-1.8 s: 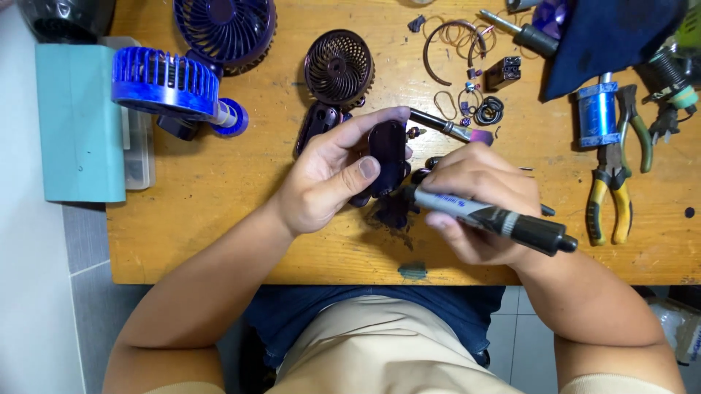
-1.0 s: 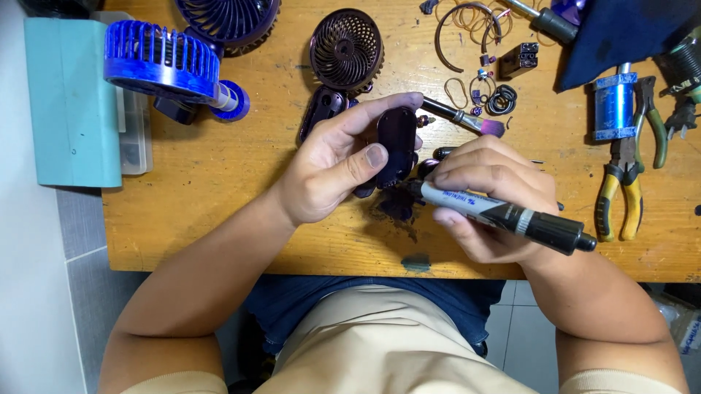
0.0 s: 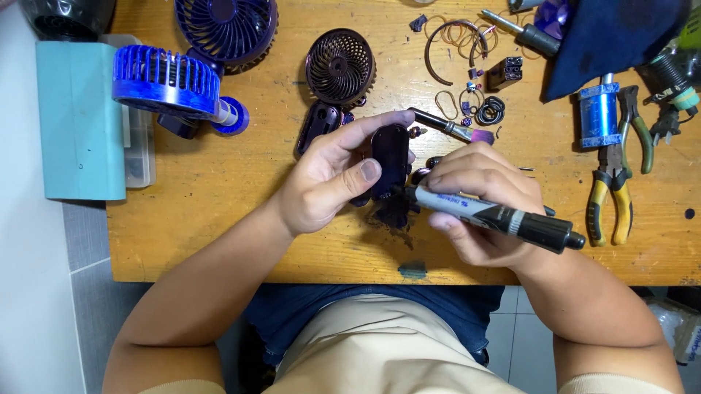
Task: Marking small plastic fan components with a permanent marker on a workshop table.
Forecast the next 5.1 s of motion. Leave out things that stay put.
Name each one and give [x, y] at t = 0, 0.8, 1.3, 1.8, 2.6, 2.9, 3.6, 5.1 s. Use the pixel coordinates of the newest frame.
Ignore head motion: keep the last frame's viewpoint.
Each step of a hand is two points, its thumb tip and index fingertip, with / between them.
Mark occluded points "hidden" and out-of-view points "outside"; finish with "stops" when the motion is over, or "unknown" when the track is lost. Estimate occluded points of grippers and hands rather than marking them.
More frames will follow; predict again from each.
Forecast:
gray and black permanent marker: [494, 217] [492, 224] [492, 220] [497, 222] [487, 228] [484, 231] [482, 234] [497, 222]
left hand: [378, 166]/[406, 116] [379, 168]/[407, 116] [379, 168]/[406, 116] [380, 169]/[407, 118] [389, 176]/[408, 123] [392, 178]/[408, 123] [395, 180]/[401, 117] [385, 174]/[407, 121]

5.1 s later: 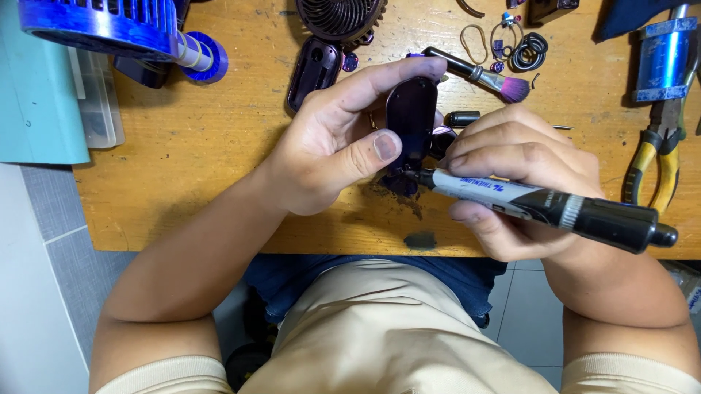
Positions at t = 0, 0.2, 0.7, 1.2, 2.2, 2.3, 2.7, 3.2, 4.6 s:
dark purple oval plastic fan casing: [411, 123] [410, 122] [413, 126] [412, 124] [416, 124] [415, 125] [417, 126] [418, 125] [422, 132]
gray and black permanent marker: [539, 204] [537, 201] [552, 200] [536, 207] [539, 215] [532, 215] [544, 212] [544, 213] [524, 219]
left hand: [398, 139]/[428, 66] [397, 139]/[428, 66] [401, 144]/[433, 70] [401, 144]/[432, 69] [409, 144]/[432, 70] [406, 142]/[432, 69] [401, 141]/[437, 72] [403, 142]/[433, 60] [401, 118]/[437, 74]
right hand: [455, 202]/[458, 167] [456, 201]/[458, 165] [461, 199]/[464, 163] [452, 204]/[457, 169] [449, 205]/[453, 172] [446, 205]/[451, 174] [452, 208]/[455, 171] [455, 209]/[455, 172] [441, 212]/[447, 174]

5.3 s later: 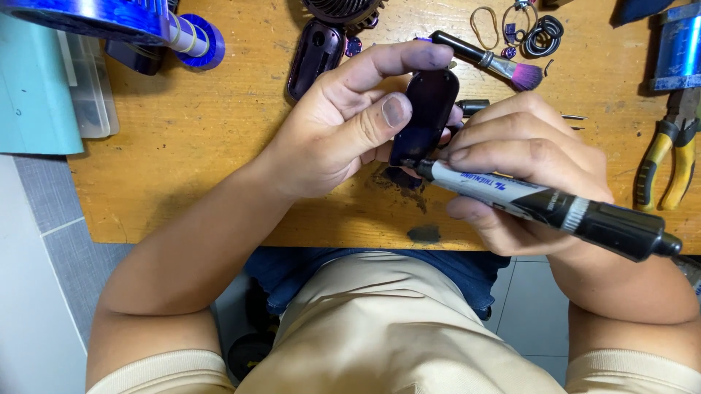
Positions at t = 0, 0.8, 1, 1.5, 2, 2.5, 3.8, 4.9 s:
gray and black permanent marker: [545, 205] [529, 208] [527, 204] [528, 207] [529, 212] [528, 215] [525, 215] [533, 203]
right hand: [450, 199]/[455, 162] [443, 204]/[447, 162] [441, 201]/[448, 160] [442, 208]/[447, 159] [442, 215]/[446, 163] [438, 213]/[444, 167] [434, 214]/[441, 164] [448, 202]/[453, 154]

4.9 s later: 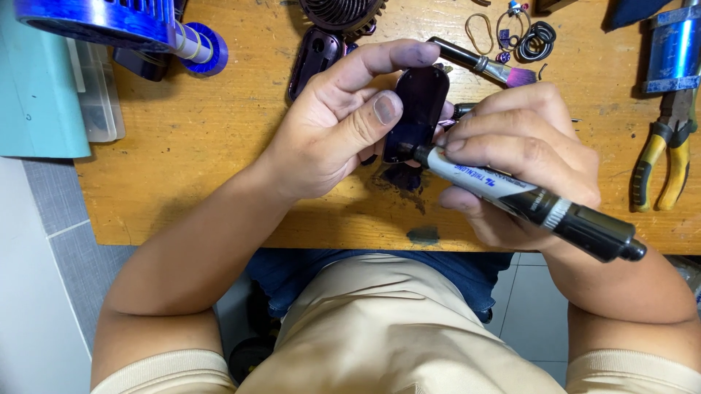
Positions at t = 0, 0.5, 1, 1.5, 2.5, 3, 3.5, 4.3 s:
gray and black permanent marker: [526, 200] [531, 199] [530, 195] [537, 190] [539, 179] [539, 179] [535, 189] [538, 192]
right hand: [444, 200]/[448, 154] [445, 195]/[452, 152] [445, 193]/[453, 149] [451, 184]/[460, 147] [451, 175]/[461, 137] [454, 174]/[465, 133] [450, 179]/[462, 139] [450, 178]/[463, 141]

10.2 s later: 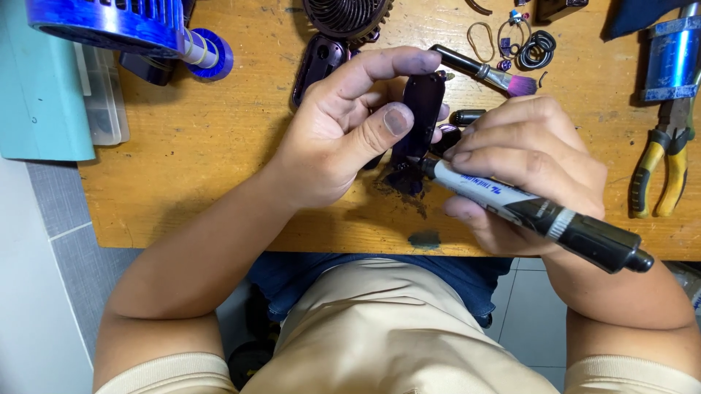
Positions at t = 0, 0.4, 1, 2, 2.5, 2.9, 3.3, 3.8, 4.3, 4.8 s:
right hand: [447, 202]/[459, 162] [446, 205]/[455, 161] [450, 199]/[462, 155] [451, 201]/[463, 156] [457, 193]/[471, 148] [455, 199]/[465, 156] [450, 201]/[461, 155] [450, 200]/[461, 157] [454, 195]/[469, 149] [447, 202]/[460, 155]

